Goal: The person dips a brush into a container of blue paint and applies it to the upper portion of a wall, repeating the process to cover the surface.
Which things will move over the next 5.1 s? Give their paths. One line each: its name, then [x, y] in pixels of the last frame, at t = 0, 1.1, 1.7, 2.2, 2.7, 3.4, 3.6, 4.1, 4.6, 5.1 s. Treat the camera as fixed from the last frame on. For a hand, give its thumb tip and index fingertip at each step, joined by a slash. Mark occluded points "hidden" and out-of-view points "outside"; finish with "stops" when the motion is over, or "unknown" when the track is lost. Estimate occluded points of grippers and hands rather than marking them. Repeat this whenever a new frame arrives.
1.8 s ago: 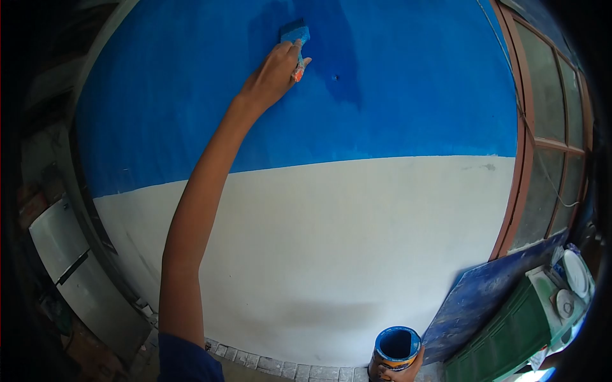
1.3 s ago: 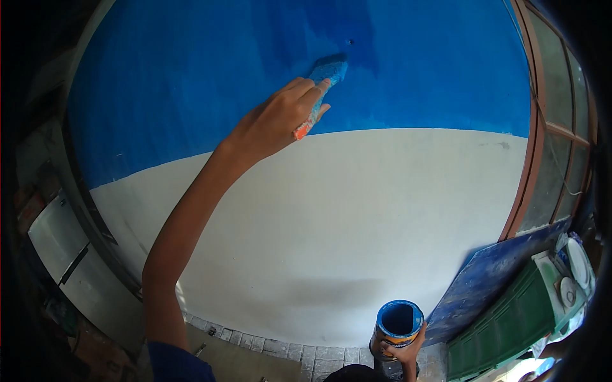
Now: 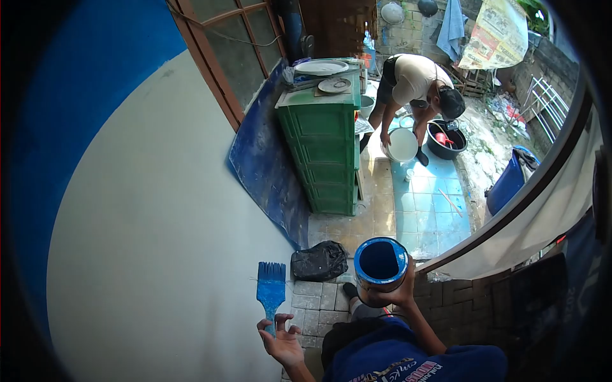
blue paintbrush: [271, 296] [228, 306] [242, 284] [277, 247] [302, 234] [310, 229] [310, 229] [299, 236] [282, 276] [277, 321]
can of blue paint: [382, 268] [311, 246] [313, 225] [312, 228] [315, 233] [318, 231] [319, 231] [315, 225] [301, 255] [294, 296]
left hand: [258, 331]/[268, 321] [257, 319]/[251, 316] [255, 305]/[246, 304] [273, 274]/[266, 263] [290, 235]/[289, 236] [305, 227]/[304, 228] [304, 227]/[303, 228] [288, 247]/[289, 248] [273, 289]/[272, 288] [280, 334]/[272, 333]
right hand: [370, 292]/[395, 252] [317, 273]/[319, 224] [325, 250]/[318, 202] [329, 253]/[314, 201] [333, 257]/[315, 206] [336, 254]/[316, 204] [337, 254]/[318, 204] [329, 247]/[318, 201] [316, 281]/[303, 232] [303, 321]/[297, 273]

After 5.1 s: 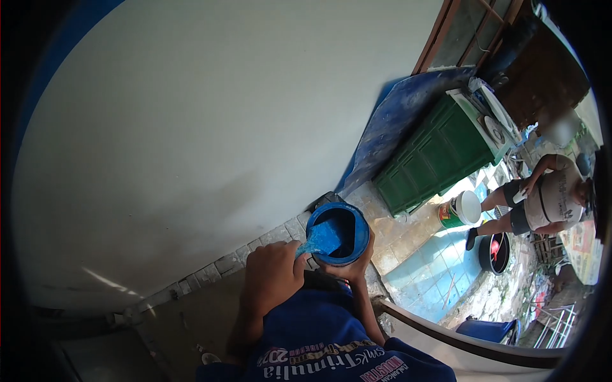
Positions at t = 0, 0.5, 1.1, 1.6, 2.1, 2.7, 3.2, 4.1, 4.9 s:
blue paintbrush: [314, 244] [275, 259] [281, 263] [291, 247] [330, 215] [377, 208] [381, 206] [395, 201] [397, 206]
can of blue paint: [338, 235] [314, 239] [317, 243] [328, 230] [354, 202] [384, 200] [398, 202] [399, 193] [396, 198]
left hand: [305, 257]/[296, 247] [263, 278]/[255, 267] [269, 282]/[262, 270] [279, 267]/[268, 254] [319, 237]/[306, 225] [368, 224]/[355, 215] [372, 219]/[359, 210] [393, 219]/[384, 205] [385, 218]/[378, 204]
right hand: [321, 259]/[361, 222] [301, 269]/[334, 221] [304, 271]/[339, 227] [315, 255]/[349, 212] [343, 231]/[369, 188] [375, 227]/[402, 183] [389, 230]/[410, 185] [391, 226]/[414, 174] [391, 230]/[408, 184]

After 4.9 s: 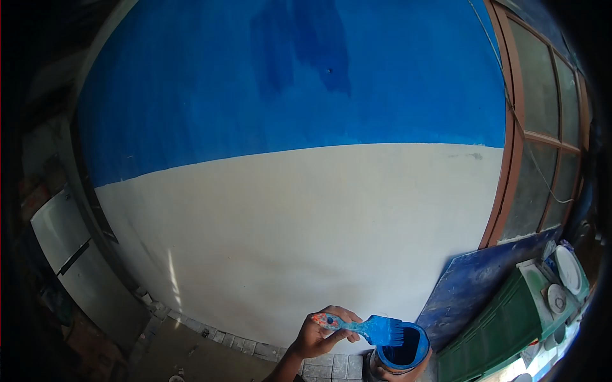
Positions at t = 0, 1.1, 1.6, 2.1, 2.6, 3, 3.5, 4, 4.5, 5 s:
blue paintbrush: [361, 328] [289, 43] [281, 32] [282, 9] [287, 51] [275, 22] [256, 34] [271, 58] outside [283, 45]
can of blue paint: [402, 349] [410, 340] [405, 337] [415, 337] [404, 334] [410, 333] [401, 330] [406, 333] [398, 332] [399, 338]
left hand: [349, 330]/[348, 319] [291, 39]/[280, 47] [287, 42]/[282, 37] [285, 6]/[282, 7] [290, 56]/[289, 56] [276, 18]/[275, 21] [259, 30]/[259, 34] [270, 53]/[268, 57] outside [281, 34]/[277, 42]
right hand: [382, 369]/[421, 342] [390, 364]/[430, 339] [390, 363]/[431, 337] [394, 364]/[429, 341] [396, 348]/[430, 325] [396, 344]/[430, 320] [392, 344]/[426, 319] [392, 345]/[425, 319] [388, 348]/[422, 321] [385, 356]/[420, 328]

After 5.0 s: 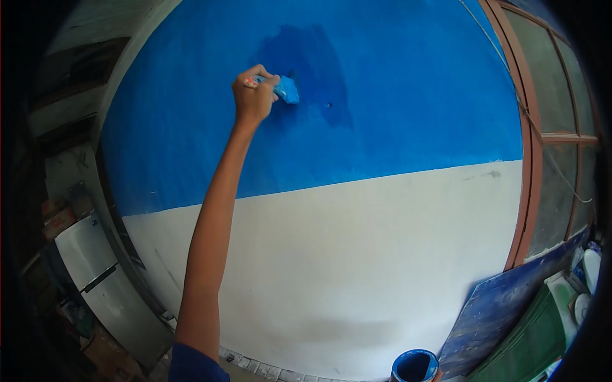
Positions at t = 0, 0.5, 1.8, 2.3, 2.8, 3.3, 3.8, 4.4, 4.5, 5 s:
blue paintbrush: [276, 87] [277, 96] [288, 121] [313, 139] [311, 99] [290, 77] [302, 124] [273, 114] [281, 131] [276, 163]
can of blue paint: [415, 370] [410, 378] outside outside outside outside [423, 379] stops
left hand: [273, 75]/[271, 84] [279, 93]/[274, 103] [290, 110]/[283, 121] [315, 121]/[305, 131] [315, 92]/[307, 102] [297, 68]/[291, 82] [300, 104]/[295, 115] [253, 104]/[265, 114] [263, 123]/[275, 130] [252, 156]/[267, 161]
right hand: outside/[438, 359] outside/[434, 369] outside/[443, 379] outside/[444, 381] outside outside outside/[446, 372] outside/[450, 371] outside/[450, 375] outside/[451, 369]

